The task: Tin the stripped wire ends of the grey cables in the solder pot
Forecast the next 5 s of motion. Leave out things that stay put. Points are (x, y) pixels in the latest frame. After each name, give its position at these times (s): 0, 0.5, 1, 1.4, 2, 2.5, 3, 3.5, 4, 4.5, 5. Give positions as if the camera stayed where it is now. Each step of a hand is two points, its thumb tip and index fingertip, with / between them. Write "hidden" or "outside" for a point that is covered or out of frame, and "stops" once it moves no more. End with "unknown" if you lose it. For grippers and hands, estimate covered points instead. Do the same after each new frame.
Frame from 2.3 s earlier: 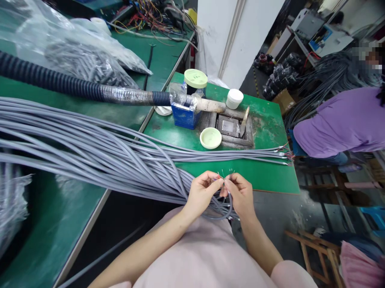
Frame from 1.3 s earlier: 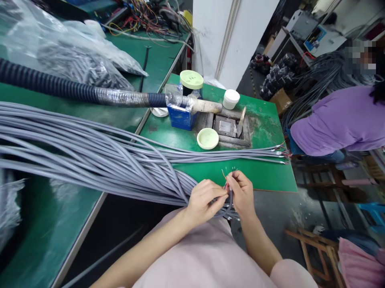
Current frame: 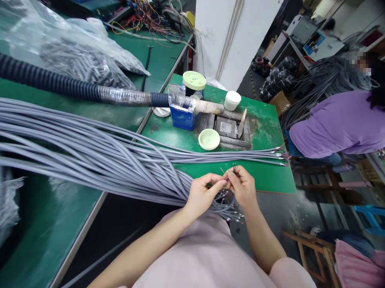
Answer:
grey cable with stripped wire ends: (225, 209) (229, 183) (227, 173) (230, 172) (240, 162) (240, 163) (239, 162) (238, 160) (238, 160) (238, 160) (232, 171)
left hand: (226, 181)/(225, 183) (210, 174)/(211, 173) stops
right hand: (229, 173)/(228, 177) (221, 140)/(223, 146) (213, 139)/(215, 143) (220, 133)/(224, 136) (236, 128)/(238, 129) (234, 128)/(235, 131) (234, 127)/(236, 129) (231, 129)/(237, 128) (230, 129)/(235, 127) (230, 126)/(237, 126) (245, 149)/(249, 157)

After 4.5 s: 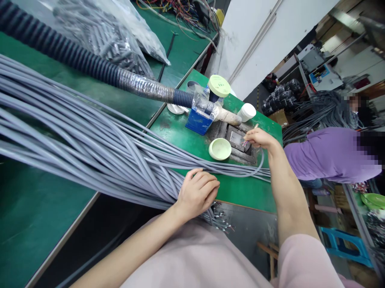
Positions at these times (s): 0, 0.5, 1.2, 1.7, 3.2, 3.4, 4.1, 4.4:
grey cable with stripped wire ends: (244, 176) (245, 193) (247, 196) (246, 196) (238, 173) (237, 173) (244, 187) (248, 192)
right hand: (242, 140)/(249, 142) (262, 173)/(263, 181) (265, 181)/(266, 190) (263, 186)/(263, 192) (241, 139)/(242, 141) (240, 139)/(241, 140) (263, 158)/(262, 163) (267, 170)/(262, 171)

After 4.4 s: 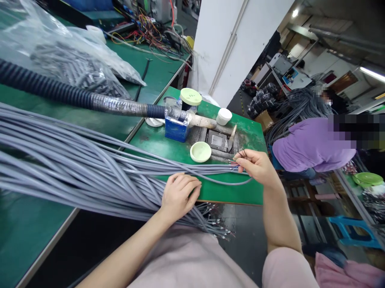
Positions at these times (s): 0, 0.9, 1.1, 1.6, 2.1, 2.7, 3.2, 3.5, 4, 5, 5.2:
grey cable with stripped wire ends: (226, 183) (225, 186) (225, 186) (226, 186) (226, 186) (227, 187) (244, 217) (216, 229) hidden hidden hidden
grey cable with stripped wire ends: hidden hidden hidden hidden hidden hidden hidden hidden (222, 172) (211, 262) (214, 262)
left hand: (198, 187)/(202, 185) (199, 187)/(202, 185) (199, 187)/(202, 185) (199, 187)/(202, 185) (198, 187)/(202, 186) (198, 187)/(202, 186) (197, 188)/(199, 186) (198, 181)/(200, 178) (199, 177)/(199, 175) (235, 207)/(229, 213) (233, 208)/(230, 212)
right hand: (237, 159)/(235, 162) (235, 170)/(230, 162) (236, 173)/(230, 163) (236, 177)/(230, 165) (237, 177)/(231, 163) (244, 169)/(238, 156) (302, 208)/(293, 185) (265, 235)/(265, 228) (221, 211)/(212, 201) (227, 232)/(216, 229) (230, 226)/(217, 226)

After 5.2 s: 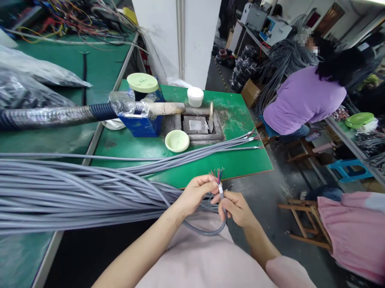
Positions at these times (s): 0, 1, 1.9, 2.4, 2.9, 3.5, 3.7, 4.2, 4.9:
grey cable with stripped wire ends: (209, 234) (210, 210) (197, 202) (201, 180) (202, 178) (210, 164) (210, 164) (210, 164) (216, 198)
left hand: (219, 183)/(218, 187) (218, 182)/(216, 184) (190, 169)/(190, 172) (170, 168)/(172, 167) (172, 168)/(175, 166) (170, 166)/(173, 166) (170, 166)/(173, 166) (170, 166)/(173, 166) (206, 166)/(202, 154)
right hand: (221, 200)/(210, 203) (214, 186)/(216, 176) (191, 161)/(189, 167) (176, 137)/(181, 140) (178, 136)/(183, 138) (198, 118)/(203, 120) (198, 119)/(203, 121) (199, 119)/(203, 122) (204, 153)/(214, 163)

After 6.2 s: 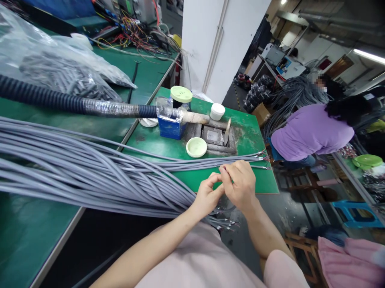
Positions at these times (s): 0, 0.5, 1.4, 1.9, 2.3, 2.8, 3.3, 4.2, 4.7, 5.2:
grey cable with stripped wire ends: (227, 210) (225, 212) (225, 215) (227, 201) (215, 178) (211, 178) (217, 170) (220, 157) (227, 215) (216, 241)
left hand: (229, 183)/(230, 183) (222, 184)/(223, 185) (211, 177)/(213, 177) (195, 175)/(198, 171) (189, 174)/(192, 172) (190, 175)/(192, 172) (187, 176)/(190, 171) (189, 175)/(192, 168) (209, 179)/(214, 178) (224, 188)/(219, 201)
right hand: (221, 169)/(219, 171) (215, 171)/(217, 172) (226, 173)/(219, 168) (227, 155)/(218, 150) (207, 132)/(203, 136) (195, 134)/(195, 138) (216, 120)/(215, 125) (221, 121)/(220, 126) (231, 181)/(228, 173) (223, 203)/(223, 212)

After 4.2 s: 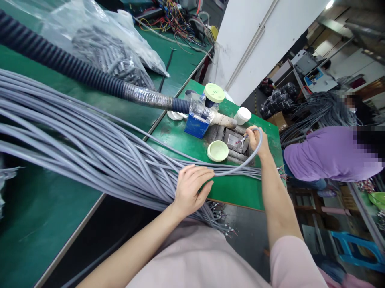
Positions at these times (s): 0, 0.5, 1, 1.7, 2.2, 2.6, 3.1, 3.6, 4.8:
grey cable with stripped wire ends: (239, 167) (252, 245) (231, 265) (229, 269) (227, 268) (228, 268) (227, 268) stops
left hand: (210, 183)/(214, 176) (232, 195)/(236, 194) (246, 208)/(237, 219) (235, 199)/(234, 203) (234, 196)/(235, 200) (235, 196)/(233, 200) (236, 196)/(233, 199) (241, 203)/(240, 204) (237, 196)/(232, 206)
right hand: (249, 130)/(246, 134) (258, 204)/(257, 196) (239, 222)/(238, 231) (234, 220)/(231, 231) (237, 215)/(231, 228) (238, 215)/(230, 227) (239, 216)/(232, 228) (241, 208)/(235, 223) (235, 216)/(228, 230)

